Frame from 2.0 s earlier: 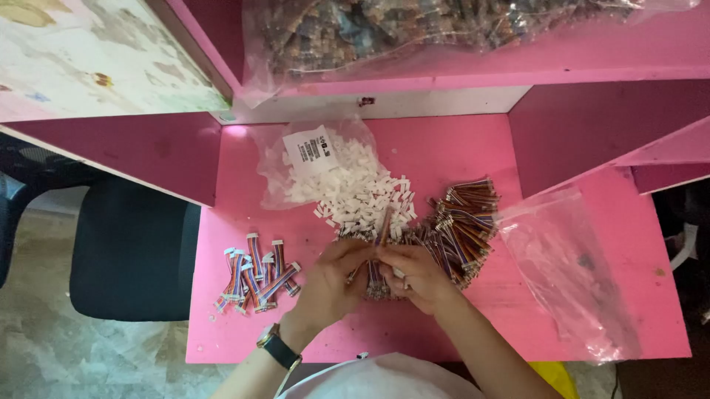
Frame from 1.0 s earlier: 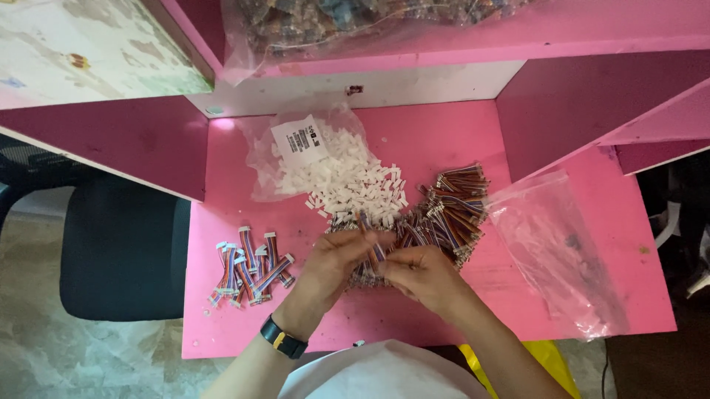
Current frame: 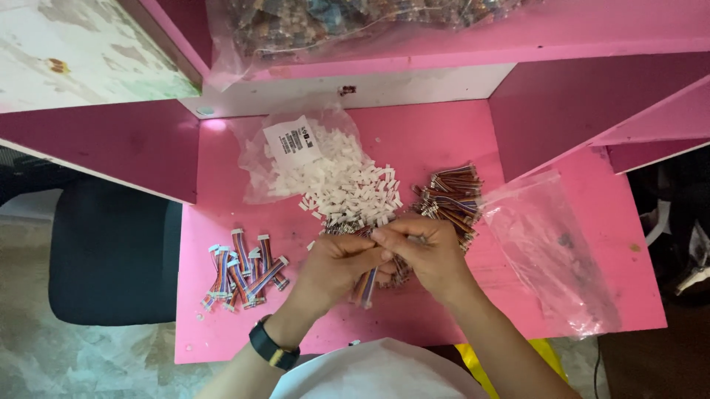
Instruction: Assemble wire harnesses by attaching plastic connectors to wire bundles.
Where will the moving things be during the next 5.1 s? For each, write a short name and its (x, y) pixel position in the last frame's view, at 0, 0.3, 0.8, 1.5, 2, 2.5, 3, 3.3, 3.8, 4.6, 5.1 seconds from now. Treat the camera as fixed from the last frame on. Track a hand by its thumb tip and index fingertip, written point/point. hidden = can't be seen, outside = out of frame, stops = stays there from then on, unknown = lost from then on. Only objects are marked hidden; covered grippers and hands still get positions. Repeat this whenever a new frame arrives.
multicolored ribbon wire bundle: (369, 277) (364, 267) (363, 266) (366, 269) (369, 278) (373, 288) (360, 294) (359, 293) (355, 290) (354, 287) (358, 280)
handful of white plastic connectors: hidden (413, 268) (415, 272) (410, 277) (420, 266) (421, 277) (432, 282) (433, 282) (430, 286) (421, 269) (427, 268)
white plastic connector: hidden hidden hidden hidden (394, 244) (391, 257) (399, 269) (400, 268) (394, 267) stops
left hand: (382, 252)/(386, 258) (376, 247)/(383, 251) (371, 251)/(379, 251) (374, 256)/(382, 254) (377, 264)/(390, 261) (388, 275)/(398, 276) (385, 278)/(388, 281) (384, 275)/(388, 281) (382, 276)/(383, 280) (380, 280)/(380, 284) (366, 267)/(374, 282)
right hand: (379, 236)/(375, 237) (390, 221)/(388, 244) (392, 228)/(397, 259) (385, 237)/(374, 241) (403, 245)/(393, 238) (404, 264)/(385, 254) (411, 270)/(396, 258) (411, 268)/(397, 254) (402, 268)/(391, 253) (396, 276)/(389, 264) (396, 270)/(389, 255)

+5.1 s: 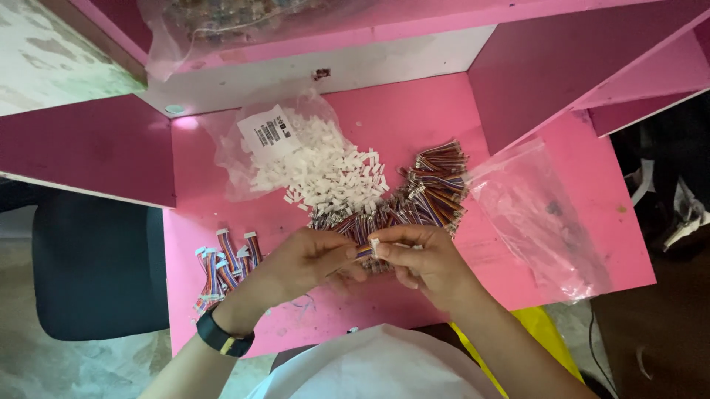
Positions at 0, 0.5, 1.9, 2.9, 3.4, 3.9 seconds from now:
multicolored ribbon wire bundle: (338, 266) (333, 266) (347, 236) (248, 272) stops
multicolored ribbon wire bundle: hidden hidden hidden hidden (325, 244) (388, 215)
handful of white plastic connectors: (414, 248) hidden (411, 261) hidden hidden (429, 271)
white plastic connector: (375, 247) (369, 251) (375, 233) (303, 256) (270, 267) (270, 267)
left hand: (349, 252)/(359, 267) (351, 260)/(354, 278) (362, 243)/(361, 231) (256, 265)/(250, 259) (331, 242)/(335, 239) (387, 222)/(392, 233)
right hand: (383, 253)/(374, 238) (372, 257)/(367, 245) (385, 239)/(375, 226) (442, 225)/(450, 227) (437, 224)/(447, 226) (402, 224)/(418, 264)

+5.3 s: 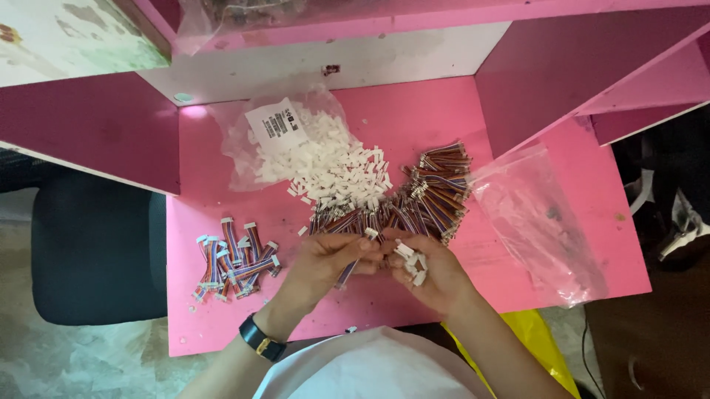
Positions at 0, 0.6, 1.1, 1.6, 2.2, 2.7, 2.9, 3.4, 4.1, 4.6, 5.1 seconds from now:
multicolored ribbon wire bundle: (354, 262) (357, 279) (346, 282) (343, 278) (342, 278) (341, 277) (342, 275) (346, 269) (344, 271) (342, 273) (341, 262)
handful of white plastic connectors: (412, 264) (401, 282) (419, 281) (420, 280) (421, 278) (425, 282) (424, 283) (411, 257) (408, 261) (405, 262) hidden
white plastic connector: hidden hidden (386, 264) (386, 263) (385, 262) (382, 261) (382, 261) (381, 255) (377, 260) (374, 263) (364, 251)
left hand: (364, 243)/(371, 243) (372, 272)/(381, 268) (371, 276)/(375, 279) (371, 272)/(374, 275) (371, 271)/(372, 279) (368, 272)/(369, 276) (371, 267)/(368, 274) (369, 263)/(372, 277) (363, 274)/(365, 285) (360, 270)/(354, 283) (345, 254)/(360, 274)
right hand: (401, 238)/(388, 231) (385, 258)/(368, 252) (396, 261)/(382, 250) (394, 265)/(381, 249) (396, 264)/(383, 249) (392, 265)/(379, 249) (391, 266)/(381, 251) (383, 266)/(381, 254) (380, 271)/(376, 256) (377, 272)/(374, 260) (380, 252)/(375, 251)

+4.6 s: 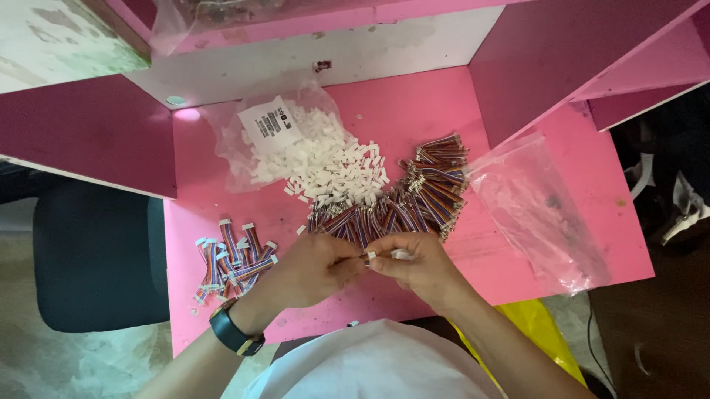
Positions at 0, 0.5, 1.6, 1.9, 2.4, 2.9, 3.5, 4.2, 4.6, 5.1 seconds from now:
multicolored ribbon wire bundle: (338, 268) (338, 258) (263, 246) stops
multicolored ribbon wire bundle: hidden hidden (371, 211) (359, 229) (356, 254) (353, 253) (350, 271) (354, 279) (344, 275) (336, 271)
handful of white plastic connectors: (403, 255) hidden (414, 267) (414, 265) (413, 261) (413, 257) (402, 252) (397, 271) (414, 265) (419, 263)
white plastic connector: (371, 257) (361, 246) (280, 230) stops
white plastic connector: hidden hidden hidden hidden hidden hidden (376, 232) (383, 255) (378, 251) (379, 248)
left hand: (357, 265)/(350, 278) (341, 250)/(357, 269) (372, 221)/(381, 225) (358, 208)/(374, 208) (375, 236)/(379, 246) (365, 239)/(377, 248) (367, 257)/(376, 259) (371, 271)/(382, 271) (367, 262)/(378, 266) (362, 260)/(369, 265)
right hand: (374, 266)/(371, 254) (377, 246)/(372, 245) (396, 242)/(392, 260) (371, 256)/(376, 273) (382, 218)/(378, 223) (387, 213)/(386, 232) (383, 231)/(376, 224) (365, 242)/(360, 252) (385, 255)/(370, 246) (390, 252)/(375, 240)

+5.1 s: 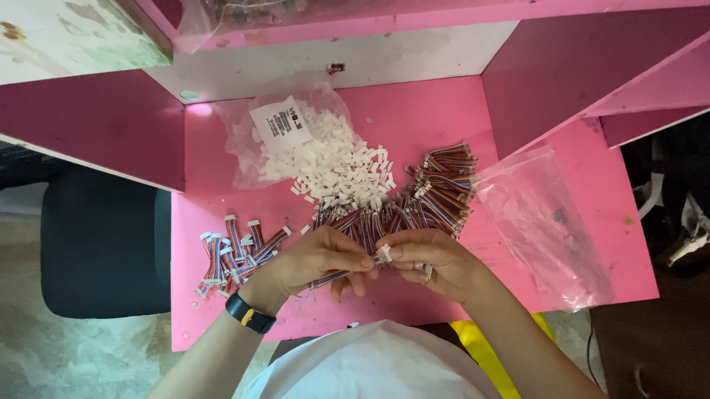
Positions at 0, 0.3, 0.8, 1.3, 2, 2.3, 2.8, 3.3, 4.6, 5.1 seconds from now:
multicolored ribbon wire bundle: (343, 273) (342, 273) (339, 271) (345, 260) (343, 264) (343, 253) (257, 250) (269, 247) stops
multicolored ribbon wire bundle: hidden hidden hidden hidden hidden hidden hidden (398, 227) (374, 273) (360, 275)
handful of white plastic connectors: (424, 269) (422, 268) (422, 271) (407, 248) (404, 253) (397, 247) hidden hidden hidden hidden
white plastic connector: (385, 253) (383, 252) (381, 250) (378, 242) (375, 252) (373, 242) (333, 239) (291, 236) stops
left hand: (368, 263)/(374, 268) (368, 265)/(374, 268) (367, 262)/(370, 267) (371, 255)/(372, 261) (357, 261)/(358, 277) (361, 254)/(359, 262) (267, 243)/(261, 237) (398, 229)/(418, 228) (386, 256)/(398, 260) (373, 251)/(385, 253)
right hand: (395, 257)/(381, 244) (393, 254)/(380, 243) (392, 255)/(379, 242) (380, 254)/(378, 242) (378, 262)/(374, 249) (371, 256)/(365, 241) (444, 226)/(456, 217) (412, 238)/(422, 242) (389, 236)/(387, 240) (384, 235)/(374, 241)

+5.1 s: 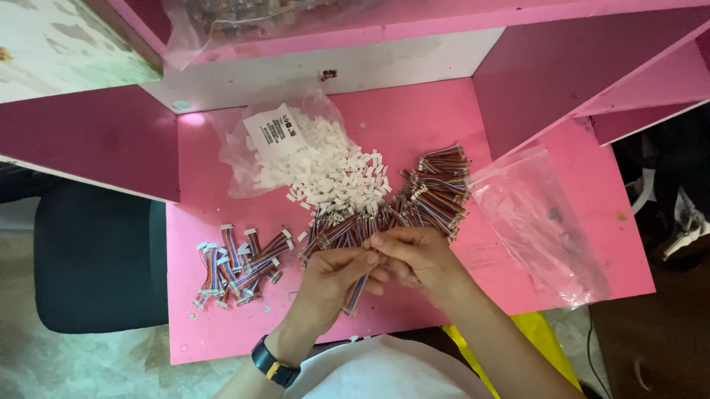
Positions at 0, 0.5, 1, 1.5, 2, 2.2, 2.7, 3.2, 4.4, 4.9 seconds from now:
multicolored ribbon wire bundle: (359, 283) (357, 277) (339, 277) (354, 288) (345, 283) (352, 293) (358, 300) (335, 294) (341, 283) (345, 274)
handful of white plastic connectors: hidden (413, 266) (418, 256) (404, 269) (406, 283) (406, 288) (403, 294) (418, 284) (409, 262) (408, 258)
white plastic connector: hidden hidden (397, 237) (387, 243) (376, 265) (381, 273) (388, 283) (379, 270) (377, 261) (377, 263)
left hand: (371, 258)/(384, 260) (367, 259)/(381, 258) (352, 255)/(359, 262) (370, 276)/(379, 278) (355, 269)/(366, 271) (367, 285)/(377, 288) (372, 295)/(382, 298) (362, 286)/(365, 298) (364, 273)/(371, 285) (354, 255)/(356, 270)
right hand: (382, 242)/(372, 247) (402, 249)/(384, 238) (405, 239)/(391, 226) (387, 238)/(372, 244) (387, 262)/(374, 265) (378, 265)/(371, 272) (371, 266)/(358, 275) (394, 275)/(377, 262) (381, 273)/(375, 257) (379, 271)/(374, 253)

